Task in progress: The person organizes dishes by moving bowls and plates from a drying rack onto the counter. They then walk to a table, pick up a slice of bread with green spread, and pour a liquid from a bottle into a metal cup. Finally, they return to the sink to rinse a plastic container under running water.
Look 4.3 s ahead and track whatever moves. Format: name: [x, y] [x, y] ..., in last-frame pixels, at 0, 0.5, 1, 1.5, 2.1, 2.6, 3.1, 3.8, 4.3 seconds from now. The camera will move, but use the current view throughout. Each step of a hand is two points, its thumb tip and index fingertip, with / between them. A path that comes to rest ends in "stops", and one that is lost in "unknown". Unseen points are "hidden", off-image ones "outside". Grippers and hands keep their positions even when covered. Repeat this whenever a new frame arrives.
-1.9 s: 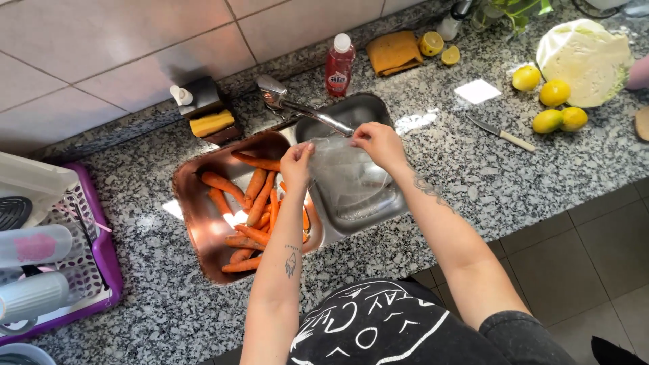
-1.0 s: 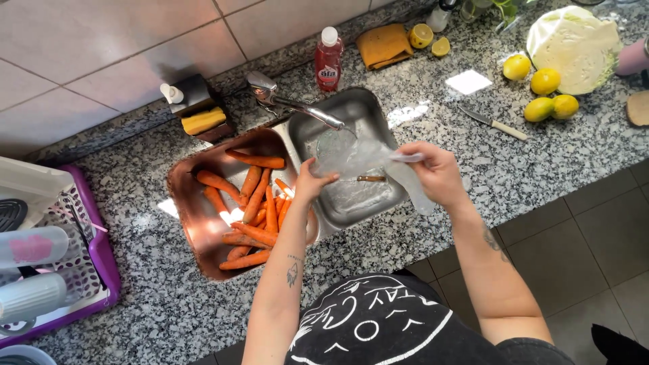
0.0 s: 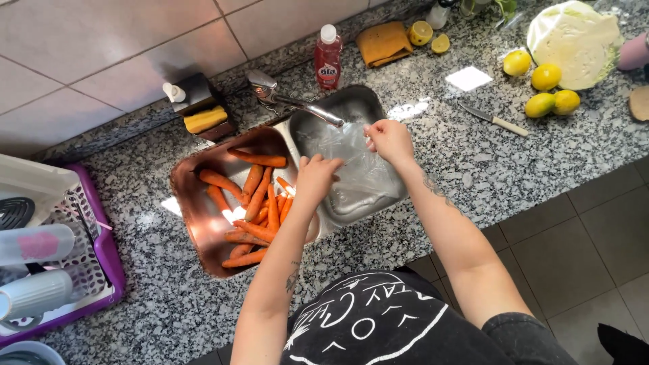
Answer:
clear plastic bag: [357, 167] [351, 159] [359, 162] [366, 154] [362, 165] [333, 160] [301, 148] [255, 199] [213, 215]
left hand: [338, 176]/[340, 167] [353, 169]/[352, 151] [358, 147]/[358, 153] [315, 194]/[323, 188] [301, 169]/[298, 158] [343, 159]/[339, 157] [250, 177]/[226, 169] [157, 256]/[138, 249] [42, 308]/[28, 289]
right hand: [365, 128]/[364, 137] [350, 120]/[355, 135] [410, 188]/[406, 184] [453, 157]/[450, 155] [423, 156]/[421, 155] [336, 179]/[348, 144] [323, 142]/[330, 136] [208, 231]/[213, 218] [120, 263]/[131, 257]

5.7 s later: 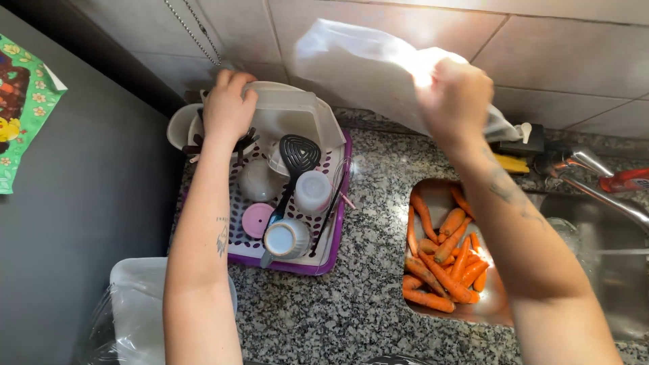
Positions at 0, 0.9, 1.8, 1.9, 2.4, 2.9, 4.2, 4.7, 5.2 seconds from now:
clear plastic bag: [370, 73] [363, 102] stops
small clear glass bowl: [564, 239] [564, 239] [577, 242] [574, 241] [570, 240] [633, 258] [648, 272] [642, 267] [624, 284]
left hand: [247, 91]/[252, 81] [464, 244]/[473, 236] outside outside outside outside outside/[638, 232] [612, 269]/[588, 256] [597, 273]/[594, 268]
right hand: [415, 69]/[433, 86] [554, 344]/[550, 346] [548, 260]/[564, 228] [549, 261]/[554, 229] [562, 252]/[549, 235] [616, 250]/[617, 251] [600, 263]/[593, 255] outside [592, 286]/[586, 276]

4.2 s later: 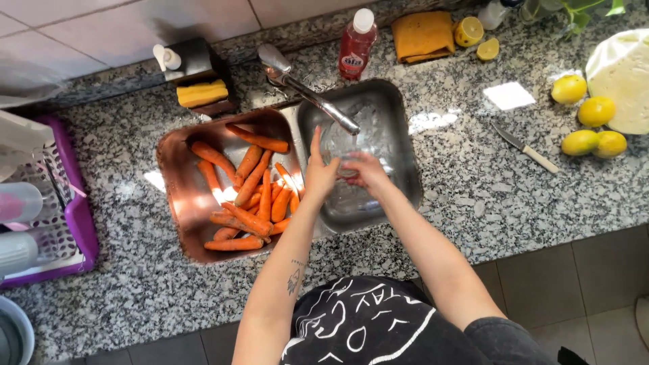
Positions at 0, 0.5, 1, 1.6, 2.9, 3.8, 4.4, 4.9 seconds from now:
small clear glass bowl: [345, 160] [353, 155] [338, 179] [336, 194] [272, 202] [140, 220] [96, 134] [88, 132]
wooden-handled knife: [373, 173] [373, 173] [371, 178] [353, 134] [294, 114] [227, 159] [164, 141] [15, 149]
left hand: [338, 162]/[318, 125] [352, 163]/[345, 155] [336, 172]/[338, 167] [336, 202]/[340, 193] [286, 236]/[286, 228] [140, 248]/[144, 240] [107, 171]/[106, 162] [89, 223]/[86, 213]
right hand: [345, 160]/[350, 152] [381, 152]/[376, 130] [382, 177]/[379, 170] [349, 141]/[353, 140] [317, 118]/[292, 98] [213, 163]/[221, 160] [177, 146]/[185, 147] [13, 150]/[14, 141]

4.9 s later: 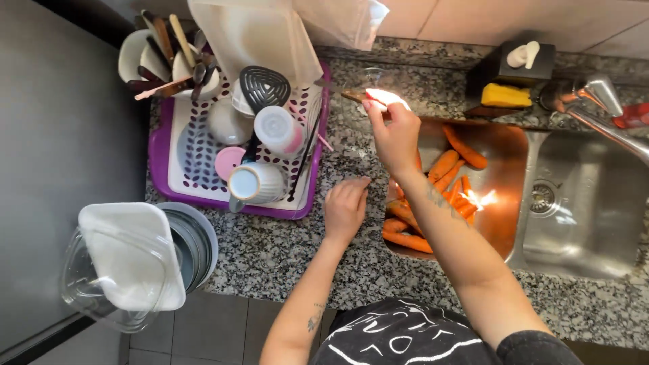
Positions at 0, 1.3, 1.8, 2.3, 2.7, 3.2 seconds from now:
wooden-handled knife: [360, 99] [192, 82] [158, 95] [162, 85] hidden hidden
left hand: [364, 189]/[369, 179] [199, 101]/[181, 77] [126, 94]/[123, 67] [158, 87]/[147, 74] [179, 32]/[166, 29] [396, 261]/[402, 249]
right hand: [368, 101]/[373, 94] [468, 214]/[466, 202] [467, 219]/[468, 197] [426, 228]/[438, 240] [433, 234]/[431, 207] [466, 279]/[461, 260]

